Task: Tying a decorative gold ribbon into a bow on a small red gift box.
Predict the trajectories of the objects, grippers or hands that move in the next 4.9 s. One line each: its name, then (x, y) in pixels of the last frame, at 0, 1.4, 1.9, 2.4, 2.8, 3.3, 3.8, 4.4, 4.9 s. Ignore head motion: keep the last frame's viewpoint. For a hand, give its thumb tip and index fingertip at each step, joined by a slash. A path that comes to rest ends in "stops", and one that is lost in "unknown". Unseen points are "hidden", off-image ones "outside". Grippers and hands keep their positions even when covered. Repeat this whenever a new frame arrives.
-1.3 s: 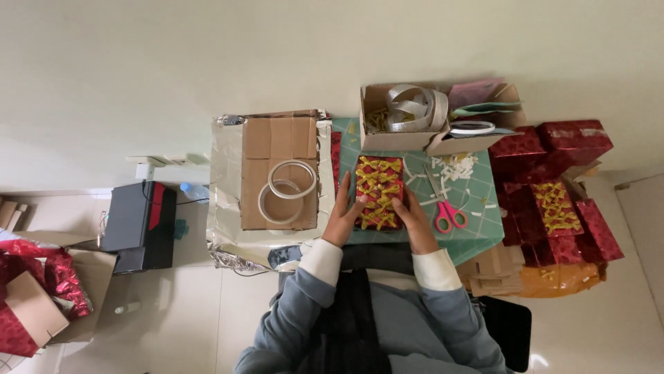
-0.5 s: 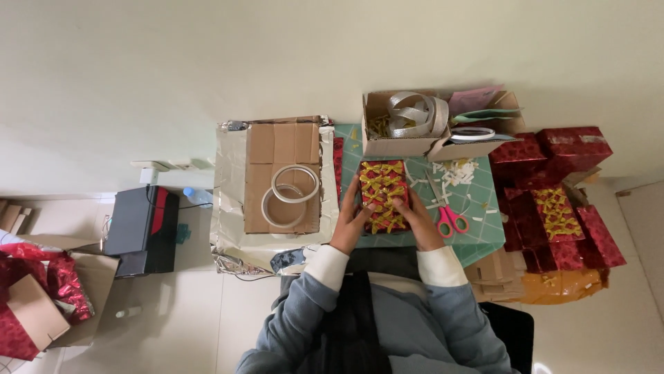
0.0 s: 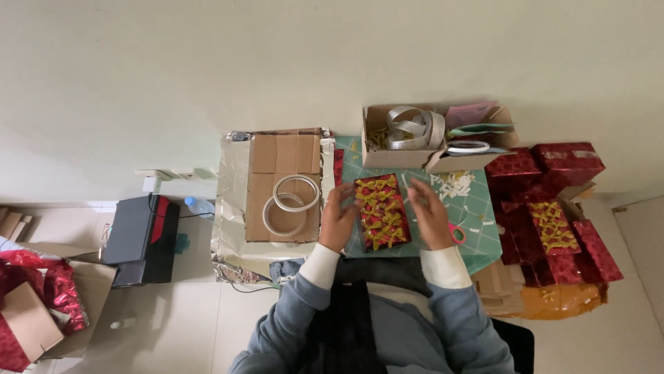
small gold ribbon bow: hidden (393, 134) (397, 185) (419, 209) (401, 210) (405, 209) (397, 199) (397, 196) (395, 203)
left hand: (358, 204)/(350, 185) (381, 145)/(395, 117) (385, 185)/(385, 173) (379, 197)/(382, 191) (377, 200)/(379, 193) (391, 209)/(383, 207) (390, 205)/(383, 198) (392, 207)/(388, 200) (391, 216)/(387, 208)
right hand: (411, 193)/(412, 180) (402, 131)/(398, 124) (412, 186)/(410, 177) (432, 210)/(425, 208) (412, 218)/(410, 209) (423, 211)/(416, 208) (405, 204)/(412, 199) (406, 206)/(407, 196) (401, 210)/(402, 201)

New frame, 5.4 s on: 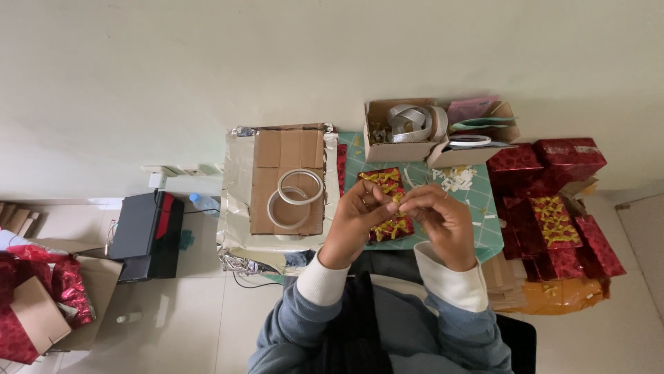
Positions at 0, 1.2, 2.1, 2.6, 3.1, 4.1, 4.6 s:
small gold ribbon bow: (397, 202) (404, 201) (403, 213) (397, 209) (386, 209) (397, 238) (400, 238)
left hand: (392, 205)/(380, 200) (399, 206)/(401, 191) (399, 215)/(395, 207) (388, 204)/(397, 200) (376, 202)/(385, 204) (390, 234)/(393, 221) (390, 237)/(395, 230)
right hand: (406, 209)/(404, 206) (411, 209)/(418, 204) (407, 215)/(409, 208) (400, 217)/(403, 211) (391, 223)/(396, 220) (405, 241)/(407, 233) (400, 243)/(421, 247)

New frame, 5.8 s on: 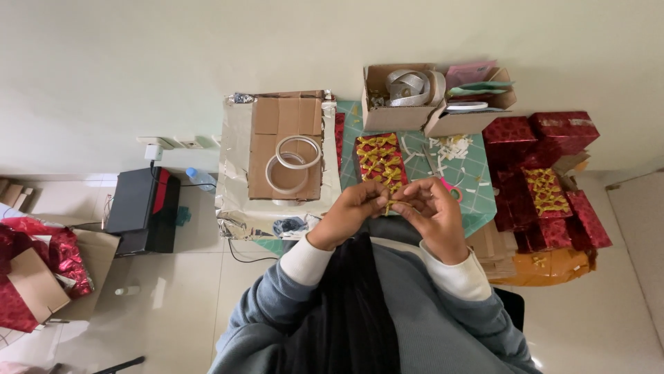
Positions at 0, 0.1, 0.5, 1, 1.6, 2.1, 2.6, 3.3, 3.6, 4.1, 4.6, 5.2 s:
small gold ribbon bow: (390, 203) (394, 200) (397, 200) (405, 207) (406, 198) (405, 205) (427, 196) (427, 187) (422, 189) (419, 196) (420, 199) (418, 201)
left hand: (386, 199)/(386, 204) (386, 199)/(386, 205) (390, 202)/(393, 206) (395, 211)/(400, 215) (394, 205)/(396, 203) (400, 217)/(397, 205) (396, 216)/(407, 198) (390, 201)/(394, 198) (387, 199)/(391, 195) (384, 203)/(388, 200) (381, 201)/(378, 201) (383, 211)/(379, 203)
right hand: (400, 205)/(409, 194) (402, 205)/(413, 195) (406, 204)/(404, 202) (408, 210)/(405, 209) (412, 206)/(414, 202) (412, 197)/(412, 187) (472, 174)/(465, 173) (435, 199)/(440, 191) (425, 210)/(435, 198) (424, 214)/(440, 207) (422, 217)/(436, 210) (420, 220)/(434, 214)

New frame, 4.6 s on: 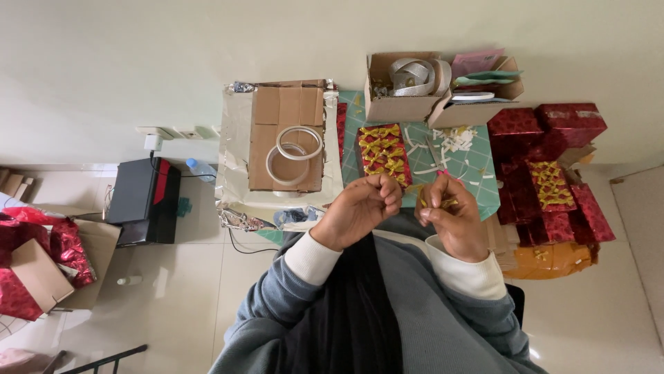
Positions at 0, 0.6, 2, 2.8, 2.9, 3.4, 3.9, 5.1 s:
small gold ribbon bow: (422, 192) (421, 194) (423, 194) (403, 187) (403, 187) (397, 206) (415, 205) (409, 220)
left hand: (383, 194)/(380, 194) (385, 204)/(381, 197) (395, 199)/(399, 184) (385, 180)/(385, 168) (384, 179)/(383, 168) (390, 188)/(389, 173) (394, 194)/(390, 180) (384, 205)/(386, 196)
right hand: (424, 210)/(439, 204) (422, 214)/(437, 207) (425, 204)/(436, 194) (409, 196)/(418, 176) (416, 198)/(416, 187) (400, 210)/(395, 199) (420, 211)/(414, 197) (426, 237)/(422, 232)

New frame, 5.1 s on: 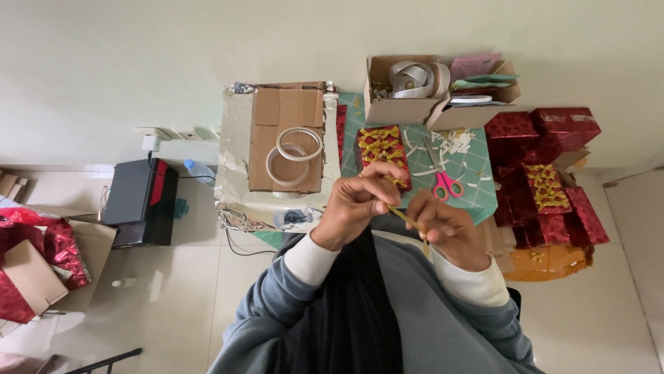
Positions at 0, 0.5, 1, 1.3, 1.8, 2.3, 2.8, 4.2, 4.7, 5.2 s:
small gold ribbon bow: (411, 222) (413, 190) (413, 190) (413, 188) (408, 182) (406, 183) (410, 184) (408, 194) (400, 195) (393, 192)
left hand: (387, 206)/(389, 198) (384, 176)/(384, 181) (398, 191)/(388, 188) (397, 191)/(387, 184) (400, 187)/(397, 172) (402, 187)/(400, 177) (405, 193)/(402, 176) (403, 197)/(390, 192) (393, 193)/(381, 185) (387, 186)/(379, 178)
right hand: (428, 239)/(424, 234) (436, 194)/(428, 191) (430, 190)/(427, 184) (427, 190)/(425, 185) (411, 191)/(422, 183) (414, 185)/(418, 179) (411, 194)/(412, 180) (406, 199)/(416, 189) (402, 195)/(414, 196) (397, 193)/(410, 202)

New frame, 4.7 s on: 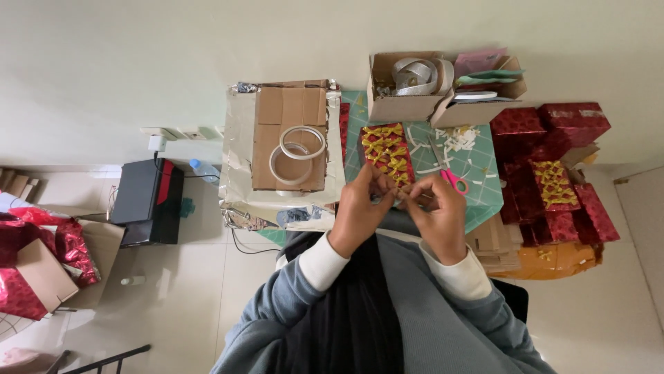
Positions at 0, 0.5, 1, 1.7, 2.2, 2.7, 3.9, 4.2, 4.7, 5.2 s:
left hand: (394, 191)/(381, 184) (387, 185)/(379, 176) (387, 201)/(387, 181) (392, 201)/(395, 192) (385, 204)/(389, 199) (387, 204)/(389, 202) (393, 201)/(394, 199) (388, 202)/(388, 199) (386, 207)/(388, 199) (388, 196)/(383, 187)
right hand: (402, 193)/(415, 193) (397, 191)/(411, 200) (402, 197)/(408, 190) (403, 199)/(406, 193) (397, 203)/(400, 197) (397, 203)/(402, 197) (408, 199)/(408, 196) (414, 201)/(412, 186) (400, 205)/(399, 197) (397, 200)/(401, 186)

